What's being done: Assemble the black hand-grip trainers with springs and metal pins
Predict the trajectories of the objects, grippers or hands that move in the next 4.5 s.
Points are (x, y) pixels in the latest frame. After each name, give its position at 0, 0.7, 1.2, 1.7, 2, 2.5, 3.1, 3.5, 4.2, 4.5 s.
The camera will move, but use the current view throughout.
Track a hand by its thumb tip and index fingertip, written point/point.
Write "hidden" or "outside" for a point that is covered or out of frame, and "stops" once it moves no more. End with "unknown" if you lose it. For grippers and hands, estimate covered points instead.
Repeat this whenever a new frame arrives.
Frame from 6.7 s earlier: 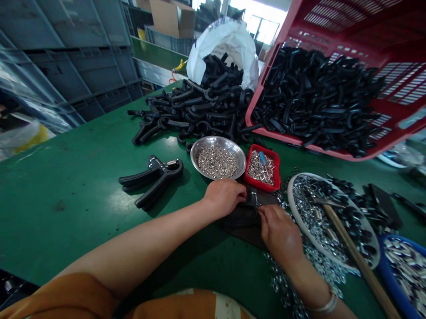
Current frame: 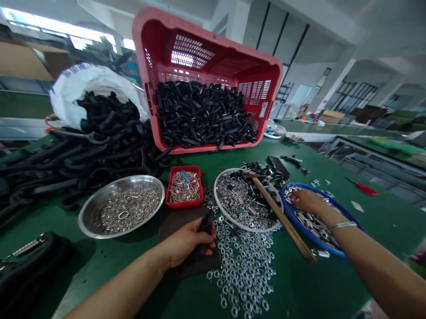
short black grip handle: (203, 232) (253, 222) (251, 210) (233, 208) (231, 218) (222, 234) (203, 246) (204, 251) (204, 253) (200, 262)
metal coil spring: hidden hidden hidden (311, 192) (305, 198) (262, 220) (230, 226) (227, 228) (218, 226) (207, 229)
left hand: (216, 237)/(214, 230) (251, 223)/(248, 220) (252, 216)/(249, 210) (246, 215)/(245, 213) (247, 220)/(245, 221) (241, 223)/(239, 222) (219, 226)/(221, 230) (219, 229)/(221, 234) (220, 237)/(215, 242) (213, 239)/(212, 244)
right hand: (287, 193)/(288, 193) (304, 199)/(306, 195) (306, 197)/(309, 198) (307, 195)/(311, 191) (304, 199)/(309, 194) (265, 225)/(263, 213) (237, 233)/(233, 228) (235, 233)/(229, 230) (221, 230)/(215, 216) (216, 230)/(203, 220)

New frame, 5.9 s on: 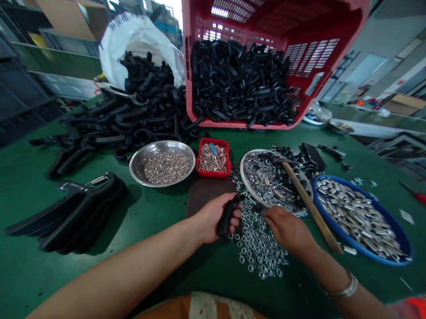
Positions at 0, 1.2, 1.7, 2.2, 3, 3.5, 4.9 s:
short black grip handle: (227, 216) (223, 211) (224, 216) (219, 210) (214, 209) (216, 199) (213, 200)
metal coil spring: hidden hidden hidden (228, 187) (228, 185) (226, 178) (218, 178)
adjustment screw with black knob: hidden (258, 206) (255, 207) (236, 195) (244, 199) (221, 211) (231, 189)
left hand: (234, 194)/(239, 206) (231, 192)/(236, 201) (233, 194)/(237, 202) (235, 191)/(231, 194) (226, 185)/(229, 196) (216, 204)/(222, 204) (226, 184)/(221, 191)
right hand: (269, 216)/(264, 216) (269, 205)/(263, 203) (262, 211)/(259, 212) (244, 202)/(239, 194) (250, 203)/(245, 196) (227, 225)/(221, 210) (229, 194)/(231, 185)

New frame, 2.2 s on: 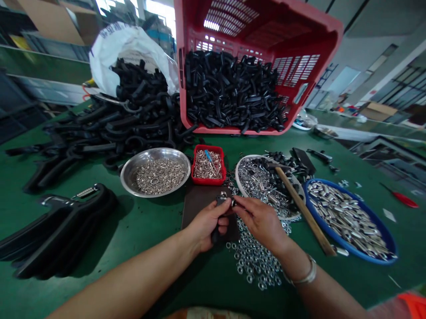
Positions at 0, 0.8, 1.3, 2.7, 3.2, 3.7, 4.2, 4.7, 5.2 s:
short black grip handle: (217, 220) (212, 219) (214, 210) (210, 209) (213, 202) (207, 208) (212, 200) (206, 201) (200, 198)
metal coil spring: (224, 195) (224, 193) (223, 186) (214, 187) (215, 183) (213, 186) (218, 184) (220, 195) (220, 197)
adjustment screw with black knob: (233, 203) (241, 207) (219, 221) (228, 197) (229, 199) (225, 195) (223, 201) (211, 203) (210, 204)
left hand: (232, 199)/(228, 202) (223, 193)/(226, 205) (214, 215)/(219, 214) (224, 193)/(218, 199) (228, 199)/(223, 198) (224, 193)/(218, 198) (230, 213)/(218, 206) (215, 212)/(206, 194) (211, 174)/(209, 170)
right hand: (241, 210)/(236, 201) (248, 212)/(243, 204) (226, 237)/(220, 222) (226, 202)/(228, 193) (235, 193)/(236, 221) (229, 195)/(230, 205) (227, 203)/(234, 230) (219, 197)/(218, 193) (287, 200)/(294, 198)

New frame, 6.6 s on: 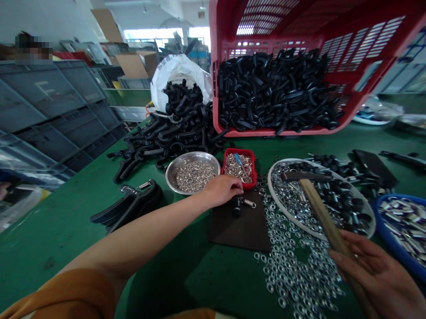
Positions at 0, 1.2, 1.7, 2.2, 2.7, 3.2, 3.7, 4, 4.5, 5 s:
wooden-handled hammer: (330, 229) (286, 216) (310, 209) (339, 216) stops
short black grip handle: (230, 201) (229, 204) (230, 203) (235, 198) (234, 211) (233, 204) (235, 218) (235, 221) (238, 223) (240, 232)
long black grip handle: hidden hidden hidden hidden hidden (147, 138) (218, 206) (222, 206) (228, 200) (239, 199)
metal coil spring: (250, 203) (250, 203) (250, 203) (249, 185) (248, 183) (248, 182) (253, 194) (254, 199) (245, 201) (246, 208)
adjustment screw with black knob: (237, 208) (238, 208) (238, 207) (248, 202) (249, 208) hidden hidden hidden hidden hidden
left hand: (242, 191)/(241, 191) (240, 218)/(230, 195) (240, 218)/(230, 195) (253, 220)/(232, 189) (155, 168)/(159, 163) (131, 120)/(142, 125) (224, 176)/(234, 180) (227, 177)/(233, 180) (233, 188)/(236, 196) (240, 196)/(240, 205)
right hand: (329, 254)/(332, 233) (306, 254)/(297, 224) (313, 246)/(313, 213) unknown

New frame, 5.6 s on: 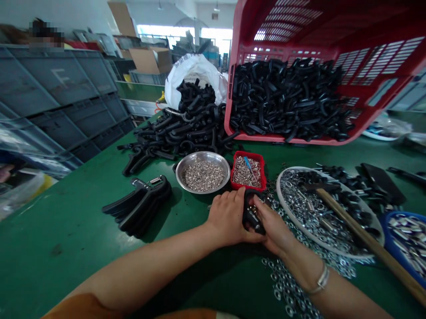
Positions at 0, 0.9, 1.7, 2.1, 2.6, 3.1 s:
short black grip handle: (250, 221) (233, 216) (233, 216) (233, 216) (238, 217) (239, 218)
long black grip handle: (248, 198) (235, 200) (235, 200) (235, 200) (247, 199) (249, 200)
adjustment screw with black knob: (258, 226) (248, 226) stops
left hand: (265, 238)/(245, 189) (240, 176)/(238, 173) (247, 181)/(244, 182) (247, 201)/(243, 200) (251, 202)/(245, 200) (251, 205)/(243, 202)
right hand: (255, 195)/(249, 203) (251, 172)/(251, 173) (267, 205)/(261, 206) (262, 205)/(258, 207) stops

